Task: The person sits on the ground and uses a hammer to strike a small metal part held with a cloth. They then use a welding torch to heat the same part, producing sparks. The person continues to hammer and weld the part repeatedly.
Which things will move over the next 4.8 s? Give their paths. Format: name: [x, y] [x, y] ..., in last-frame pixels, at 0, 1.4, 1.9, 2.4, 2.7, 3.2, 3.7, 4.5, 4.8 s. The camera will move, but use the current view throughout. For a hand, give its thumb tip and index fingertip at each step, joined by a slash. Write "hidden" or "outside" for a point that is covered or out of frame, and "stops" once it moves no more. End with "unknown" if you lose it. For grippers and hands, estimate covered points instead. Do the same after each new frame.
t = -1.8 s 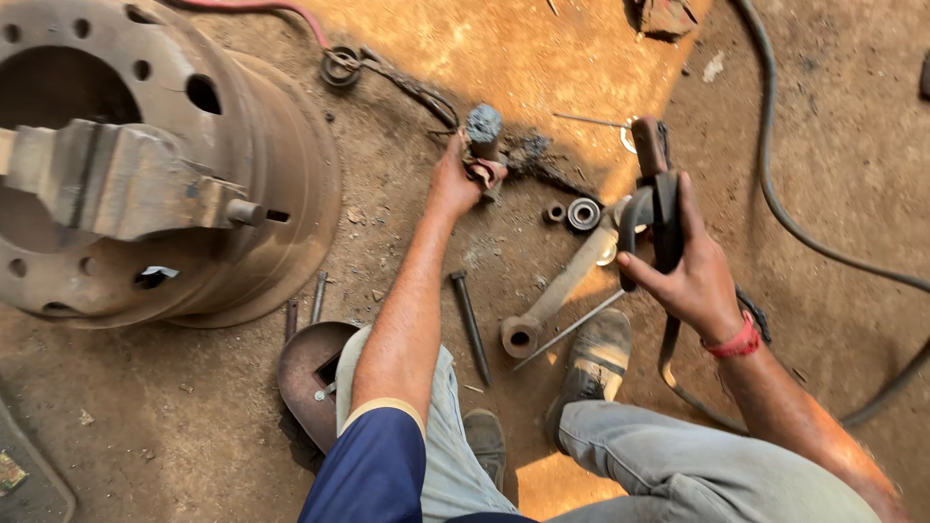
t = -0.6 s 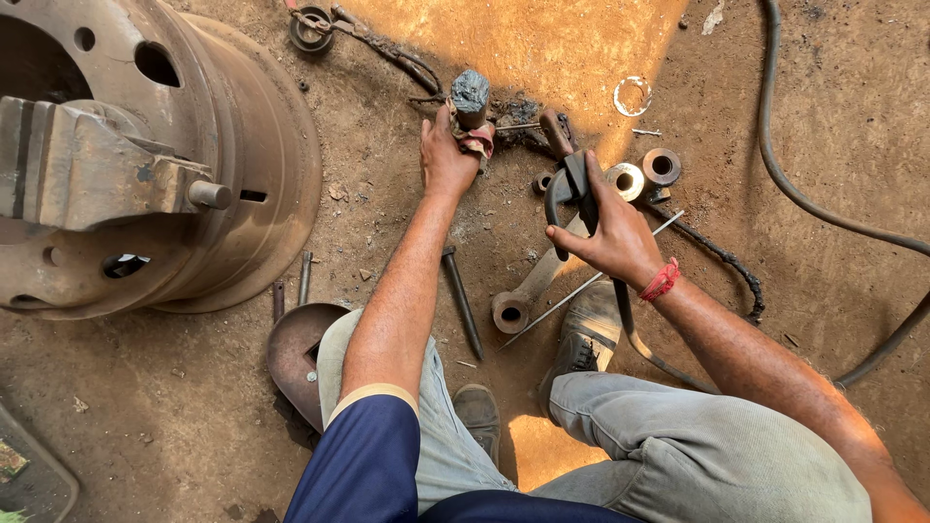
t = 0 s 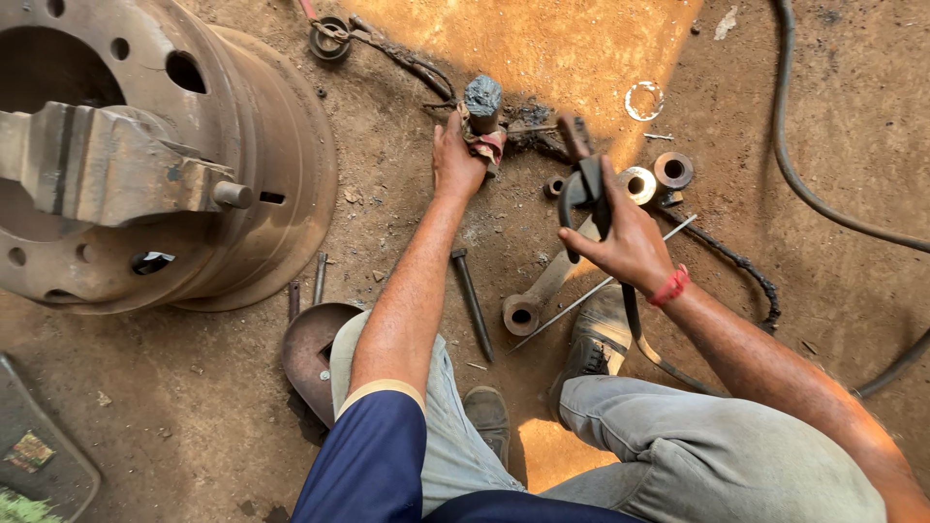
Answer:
black welding electrode holder with rod: [587, 180] [584, 182] [588, 180] [642, 168] [619, 169] [620, 177] [639, 162] [646, 175] [644, 155]
T-shaped metal part with blue-grey end: [484, 119] [480, 118] [477, 120] [484, 118] [490, 115] [491, 116] [497, 114] [471, 126] [460, 126]
red and white cloth rag: [487, 144] [481, 145] [477, 148] [485, 146] [491, 147] [492, 147] [495, 148] [473, 152] [464, 152]
left hand: [504, 137]/[468, 115] [497, 139]/[465, 116] [495, 141]/[463, 118] [491, 140]/[467, 112] [501, 139]/[472, 108] [501, 130]/[477, 104] [507, 136]/[477, 109] [474, 156]/[464, 116] [468, 150]/[457, 119]
right hand: [565, 239]/[614, 158] [560, 242]/[605, 158] [563, 240]/[613, 147] [618, 198]/[666, 145] [591, 215]/[639, 143] [586, 213]/[633, 140] [611, 202]/[649, 146] [632, 179]/[650, 143] [600, 211]/[674, 135]

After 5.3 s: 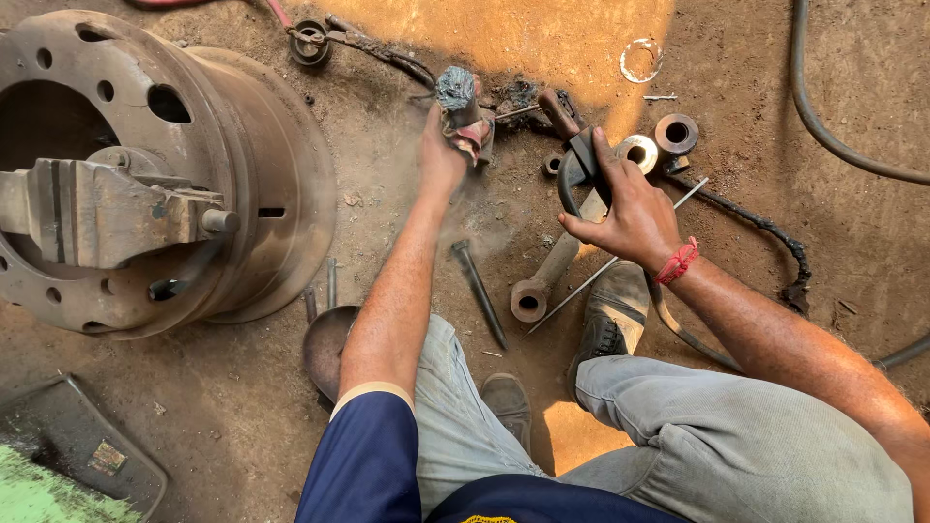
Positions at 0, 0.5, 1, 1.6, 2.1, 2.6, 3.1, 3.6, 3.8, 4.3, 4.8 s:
left hand: [485, 127]/[448, 96] [487, 126]/[458, 100] [487, 126]/[455, 100] [470, 147]/[442, 99] [480, 135]/[464, 108] [466, 123]/[443, 100] [466, 125]/[441, 104] [463, 129]/[441, 105] [466, 129]/[450, 108] [474, 122]/[455, 107] [473, 123]/[451, 105]

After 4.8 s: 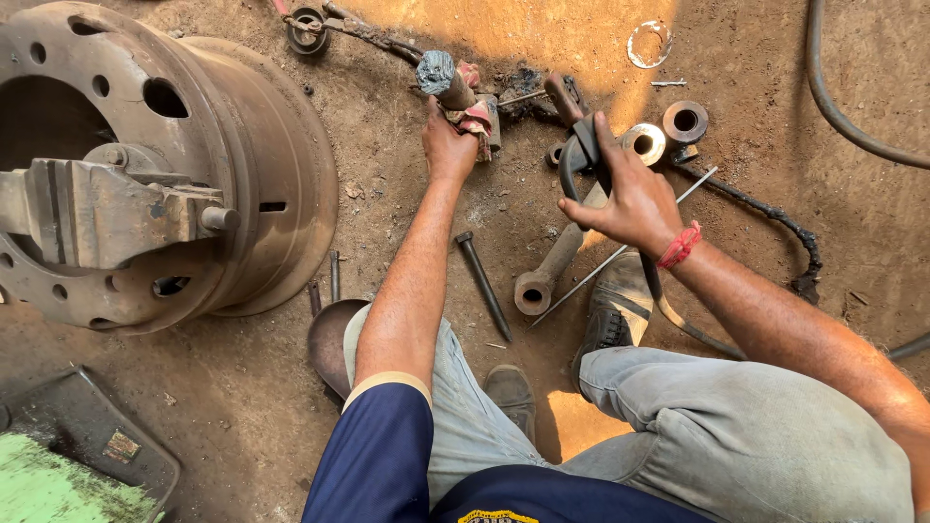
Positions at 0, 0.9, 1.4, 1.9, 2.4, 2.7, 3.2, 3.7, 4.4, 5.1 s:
black welding electrode holder with rod: [584, 138] [589, 138] [578, 144] [593, 135] [610, 134] [585, 142] [621, 144] [588, 129] [594, 140] [610, 134]
red and white cloth rag: [475, 121] [479, 117] [478, 117] [478, 118] [480, 118] [480, 117] [474, 119] [475, 119] [459, 125] [453, 120]
right hand: [563, 211]/[605, 106] [575, 213]/[616, 112] [563, 221]/[597, 120] [569, 203]/[616, 106] [582, 185]/[635, 96] [570, 214]/[607, 120] [613, 158]/[636, 121] [568, 203]/[601, 110] [575, 215]/[615, 119] [583, 211]/[632, 114]

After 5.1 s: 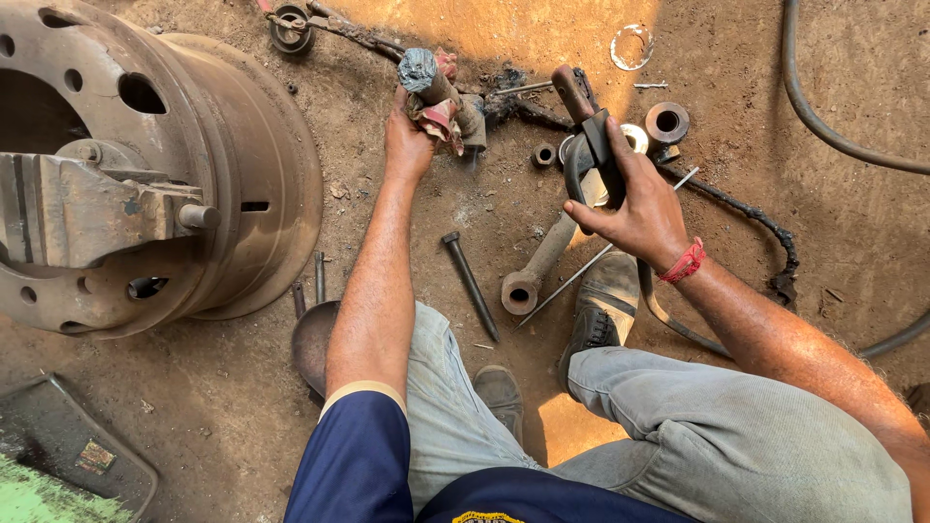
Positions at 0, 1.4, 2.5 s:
black welding electrode holder with rod: [594, 134] [646, 29] [606, 87]
T-shaped metal part with blue-grey end: [439, 92] [464, 101] [464, 101]
red and white cloth rag: [439, 121] [407, 464] [424, 388]
left hand: [452, 111]/[428, 80] [411, 442]/[400, 455] [414, 346]/[427, 350]
right hand: [569, 210]/[616, 114] [615, 132]/outside [565, 151]/[648, 57]

